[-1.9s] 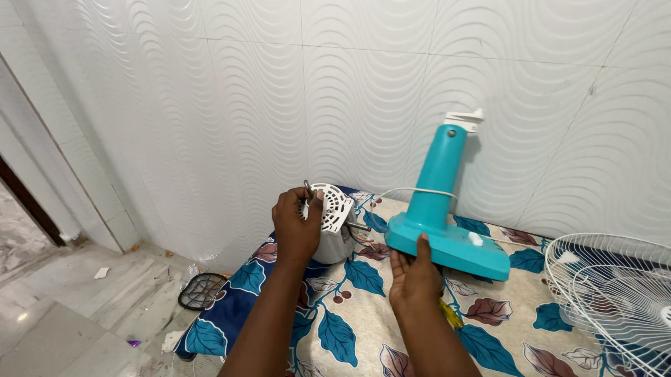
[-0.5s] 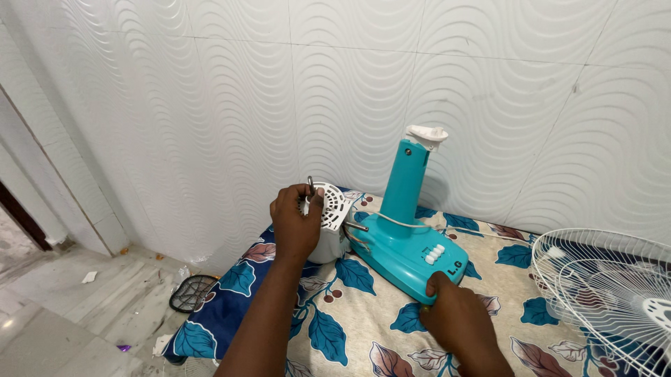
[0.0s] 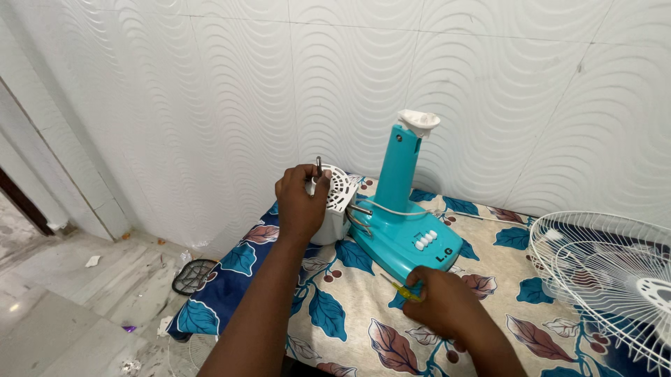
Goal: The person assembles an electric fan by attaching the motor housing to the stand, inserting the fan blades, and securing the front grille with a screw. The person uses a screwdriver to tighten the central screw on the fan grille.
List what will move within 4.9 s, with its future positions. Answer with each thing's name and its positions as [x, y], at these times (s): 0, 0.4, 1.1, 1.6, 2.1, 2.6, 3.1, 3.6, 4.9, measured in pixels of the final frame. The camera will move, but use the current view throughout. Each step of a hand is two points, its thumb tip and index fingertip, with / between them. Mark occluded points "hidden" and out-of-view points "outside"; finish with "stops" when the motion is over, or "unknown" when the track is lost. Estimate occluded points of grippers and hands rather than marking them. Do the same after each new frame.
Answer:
teal fan stand with base: [395, 212] [395, 212] [393, 208] [385, 219] [381, 221] [383, 218] [382, 217] [379, 217] [379, 223]
white fan motor housing: [331, 205] [335, 203] [335, 203] [333, 145] [327, 162] [323, 193] [323, 201] [320, 204] [304, 136]
yellow screwdriver: [404, 291] [458, 272] [506, 278] stops
left hand: [328, 174]/[318, 174] [335, 178]/[324, 174] [335, 179]/[321, 178] [343, 133]/[330, 130] [366, 155]/[359, 143] [354, 191]/[347, 182] [338, 203]/[309, 174] [346, 209]/[303, 177] [301, 110]/[308, 130]
right hand: [408, 308]/[412, 284] [459, 285]/[467, 278] [422, 251]/[441, 227] [415, 270]/[426, 249] [416, 265]/[422, 252] [399, 259]/[433, 234] [397, 255]/[447, 242] [393, 233]/[420, 203] [374, 198]/[394, 174]

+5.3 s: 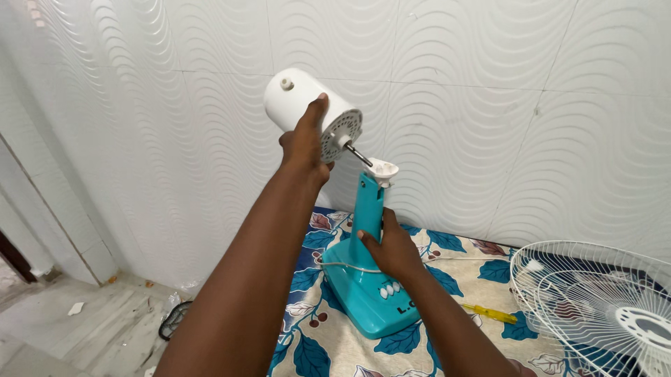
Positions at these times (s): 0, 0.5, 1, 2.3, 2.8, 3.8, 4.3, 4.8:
white fan motor housing: [311, 113] [344, 87] [382, 78] [398, 98] [394, 90] [341, 106] [339, 112] [347, 105]
left hand: [324, 99]/[295, 137] [378, 95]/[316, 107] [422, 113]/[342, 76] [421, 135]/[368, 112] [419, 124]/[364, 109] [360, 111]/[345, 134] [362, 114]/[347, 140] [334, 105]/[334, 128]
right hand: [359, 233]/[379, 210] [360, 234]/[381, 214] [359, 233]/[380, 212] [369, 260]/[381, 234] [364, 269]/[385, 238] [377, 257]/[392, 232] [357, 183]/[364, 174] [372, 162]/[365, 170]

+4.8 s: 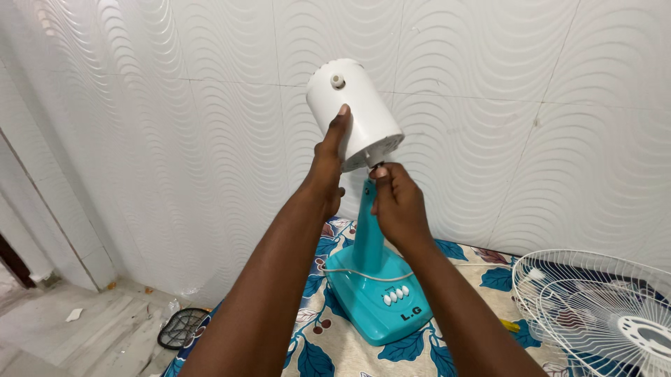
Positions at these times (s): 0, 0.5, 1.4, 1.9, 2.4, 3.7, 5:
white fan motor housing: [354, 115] [378, 104] [396, 105] [389, 119] [384, 130] [388, 142] [395, 156]
left hand: [343, 116]/[340, 137] [368, 111]/[378, 147] [371, 118]/[373, 136] [371, 139]/[371, 160] [379, 170]/[371, 171] [390, 217]/[367, 178] [384, 232]/[359, 184]
right hand: [378, 171]/[370, 179] [422, 143]/[407, 156] [436, 122]/[419, 133] [425, 123]/[416, 147] [424, 130]/[416, 153] [421, 147]/[413, 168] [469, 154]/[449, 158]

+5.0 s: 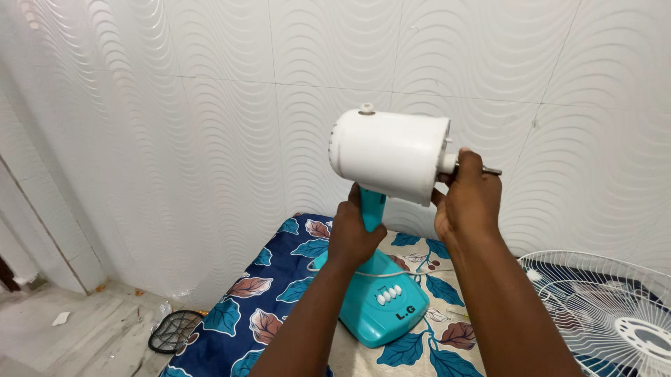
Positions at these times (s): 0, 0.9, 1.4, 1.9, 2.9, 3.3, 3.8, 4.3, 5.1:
teal fan stand with base: [371, 268] [287, 220] [304, 228] [315, 222] stops
white fan motor housing: [391, 154] [424, 236] [427, 241] [430, 247] [430, 249] [433, 258] [434, 260] [433, 240] [415, 230]
left hand: [380, 230]/[355, 182] [342, 223]/[351, 171] [343, 232]/[356, 210] [362, 263]/[374, 232] [404, 275]/[405, 260] [402, 276]/[402, 266] [391, 274]/[399, 260] [405, 284]/[397, 271] [385, 249]/[388, 237]
right hand: [465, 151]/[445, 155] [462, 265]/[445, 255] [461, 270]/[446, 271] [458, 268]/[441, 279] [449, 262]/[449, 279] [444, 265]/[452, 284] [441, 261]/[465, 259] [439, 231]/[454, 227] [415, 226]/[434, 209]

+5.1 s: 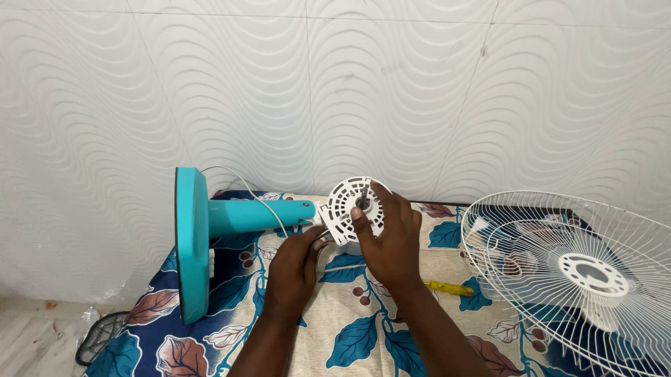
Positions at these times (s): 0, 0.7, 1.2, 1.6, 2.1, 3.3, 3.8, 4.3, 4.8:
white fan motor housing: [354, 215] [365, 219] [353, 223] [352, 226] [355, 229] stops
right hand: [353, 212]/[374, 185] [366, 230]/[392, 194] [403, 226]/[411, 211] [428, 249]/[447, 242] [430, 249]/[426, 247] [404, 249]/[403, 250] [398, 235]/[399, 229] [367, 248]/[371, 243] [364, 255]/[368, 245]

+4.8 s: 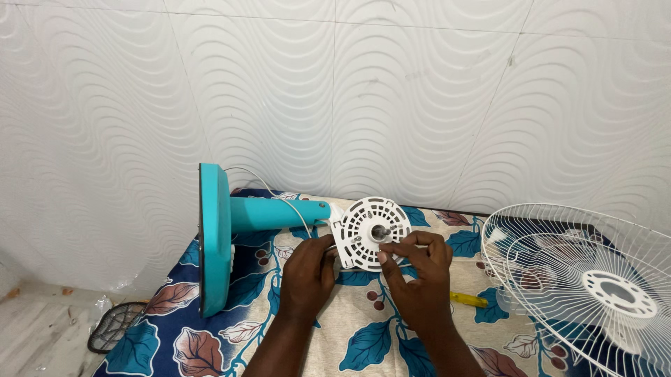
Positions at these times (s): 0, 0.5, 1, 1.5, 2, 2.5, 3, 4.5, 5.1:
yellow screwdriver: [464, 299] [464, 299] [464, 299] [464, 299] [448, 298] [432, 296] [417, 294] [383, 254] [362, 276]
left hand: [332, 252]/[334, 238] [333, 252]/[334, 239] [331, 250]/[330, 236] [355, 271]/[346, 231] [356, 265]/[348, 232] [369, 276]/[347, 233] [371, 277]/[351, 235] stops
right hand: [380, 257]/[384, 248] [385, 263]/[384, 250] [365, 273]/[384, 233] [367, 267]/[394, 235] [425, 266]/[434, 268] [443, 300]/[440, 289] [418, 275]/[405, 269] [380, 244]/[387, 228] [393, 242]/[395, 209]

